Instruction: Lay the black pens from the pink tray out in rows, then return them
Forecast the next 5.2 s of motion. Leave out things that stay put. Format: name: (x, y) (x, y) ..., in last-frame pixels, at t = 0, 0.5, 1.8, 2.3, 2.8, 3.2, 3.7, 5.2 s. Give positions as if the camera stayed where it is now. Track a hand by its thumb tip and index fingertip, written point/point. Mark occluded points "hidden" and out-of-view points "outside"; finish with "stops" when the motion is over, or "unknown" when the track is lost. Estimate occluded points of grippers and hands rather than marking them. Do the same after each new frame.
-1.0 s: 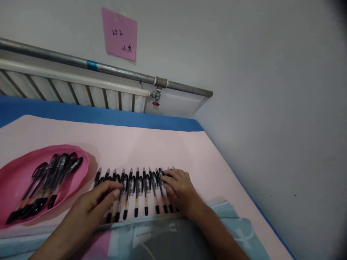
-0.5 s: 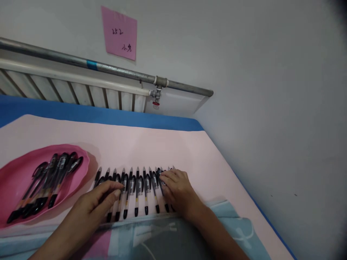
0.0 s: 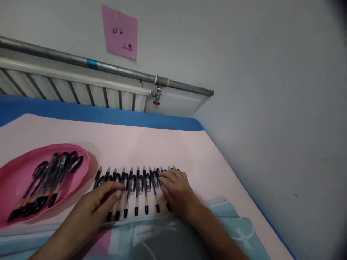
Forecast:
left hand: (122, 191)/(125, 187) (122, 191)/(125, 188) (124, 194)/(127, 193) (123, 194)/(126, 196) (125, 195)/(126, 201) (124, 197)/(126, 199) (124, 197)/(126, 199) (141, 210)/(145, 193)
right hand: (163, 185)/(157, 180) (163, 185)/(157, 181) (165, 173)/(154, 169) (161, 184)/(155, 175) (160, 189)/(153, 177) (166, 184)/(157, 174) (161, 189)/(154, 177) (183, 179)/(181, 184)

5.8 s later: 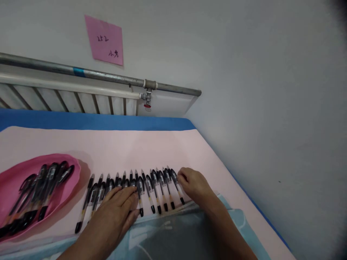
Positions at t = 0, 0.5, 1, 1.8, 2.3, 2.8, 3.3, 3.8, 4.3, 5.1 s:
left hand: (137, 209)/(140, 196) (134, 208)/(139, 194) (117, 195)/(122, 185) (58, 181)/(49, 179) unknown
right hand: (181, 175)/(179, 179) (183, 177)/(178, 178) (184, 175)/(179, 178) (184, 173)/(180, 177) (177, 183)/(181, 189) (163, 195)/(168, 200) (147, 204)/(150, 210) (137, 220)/(121, 221) (132, 221)/(119, 224) (76, 170)/(76, 172)

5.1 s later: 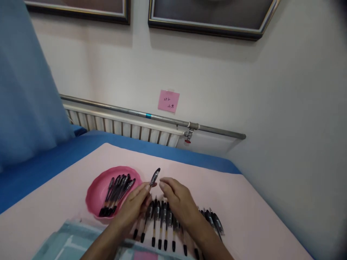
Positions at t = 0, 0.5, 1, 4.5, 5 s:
black gel pen: (150, 188) (163, 198) (166, 199) (151, 181) (151, 181)
black and clear pen cap: (156, 176) (168, 181) (171, 178) (156, 180) (157, 181)
left hand: (151, 186)/(156, 186) (166, 196)/(169, 197) (169, 199)/(169, 198) (187, 254)/outside (188, 254)/outside
right hand: (162, 183)/(157, 185) (168, 181)/(160, 190) (170, 178)/(166, 185) (159, 183)/(157, 182) (161, 181)/(158, 182)

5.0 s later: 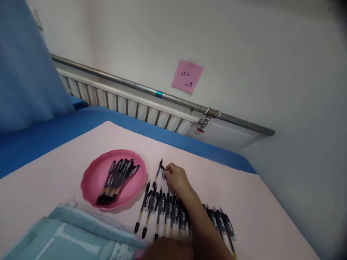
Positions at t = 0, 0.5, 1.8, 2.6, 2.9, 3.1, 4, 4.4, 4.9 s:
black gel pen: hidden hidden hidden hidden (132, 177) (142, 184) (156, 187) (156, 191) (148, 188)
black and clear pen cap: hidden hidden hidden hidden (141, 158) (151, 164) (160, 172) (166, 168) (162, 164)
left hand: outside outside (175, 225)/(179, 231) (112, 167)/(114, 162) (138, 167)/(140, 162) (147, 174)/(147, 168) (162, 180)/(160, 177) (162, 181)/(160, 190) (152, 177)/(152, 182)
right hand: (168, 172)/(165, 172) (166, 174)/(163, 173) (166, 171)/(163, 170) (169, 169)/(166, 169) (161, 163)/(157, 168) (158, 161)/(149, 167) (163, 166)/(157, 170) (170, 159)/(164, 162) (159, 167)/(161, 165)

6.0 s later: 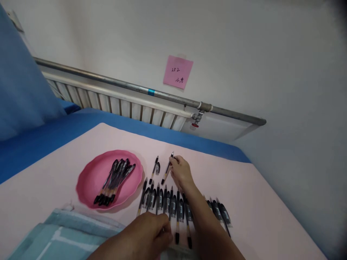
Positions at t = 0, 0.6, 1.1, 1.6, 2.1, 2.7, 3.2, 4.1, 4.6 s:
black and clear pen cap: hidden hidden (170, 164) (164, 172) stops
black gel pen: hidden hidden hidden hidden hidden hidden hidden (133, 177) (148, 182)
black and clear pen cap: hidden hidden hidden hidden hidden hidden hidden (141, 160) (154, 165)
left hand: (170, 235)/(168, 241) (167, 237)/(171, 243) (166, 236)/(169, 241) (165, 234)/(169, 241) (165, 233)/(168, 241) (166, 233)/(169, 240) (146, 186)/(146, 195) (139, 169)/(137, 177) (153, 180)/(155, 177)
right hand: (170, 157)/(170, 162) (166, 160)/(164, 164) (169, 165)/(166, 162) (169, 165)/(167, 166) (167, 169)/(166, 170) (169, 168)/(166, 169) (170, 164)/(168, 169) (159, 156)/(154, 162) (154, 163)/(145, 170)

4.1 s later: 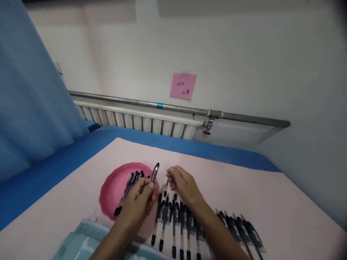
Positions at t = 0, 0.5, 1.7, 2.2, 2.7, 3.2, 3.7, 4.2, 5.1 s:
black gel pen: (149, 189) (164, 195) (166, 199) (162, 200) (188, 181) (185, 184) (182, 184) stops
black and clear pen cap: (155, 172) (168, 177) (184, 166) (173, 175) (197, 169) (190, 171) (191, 178) (191, 186) (185, 185)
left hand: (154, 181)/(153, 190) (168, 193)/(170, 189) (169, 191)/(170, 198) (163, 187)/(167, 192) (189, 227)/(187, 235) (189, 239)/(191, 247) (188, 237)/(189, 245) stops
right hand: (172, 168)/(168, 174) (167, 175)/(159, 182) (183, 164)/(183, 164) (167, 177)/(168, 179) (190, 166)/(191, 172) (185, 170)/(184, 174) (185, 176)/(187, 180) (188, 179)/(185, 177) (186, 182)/(184, 180)

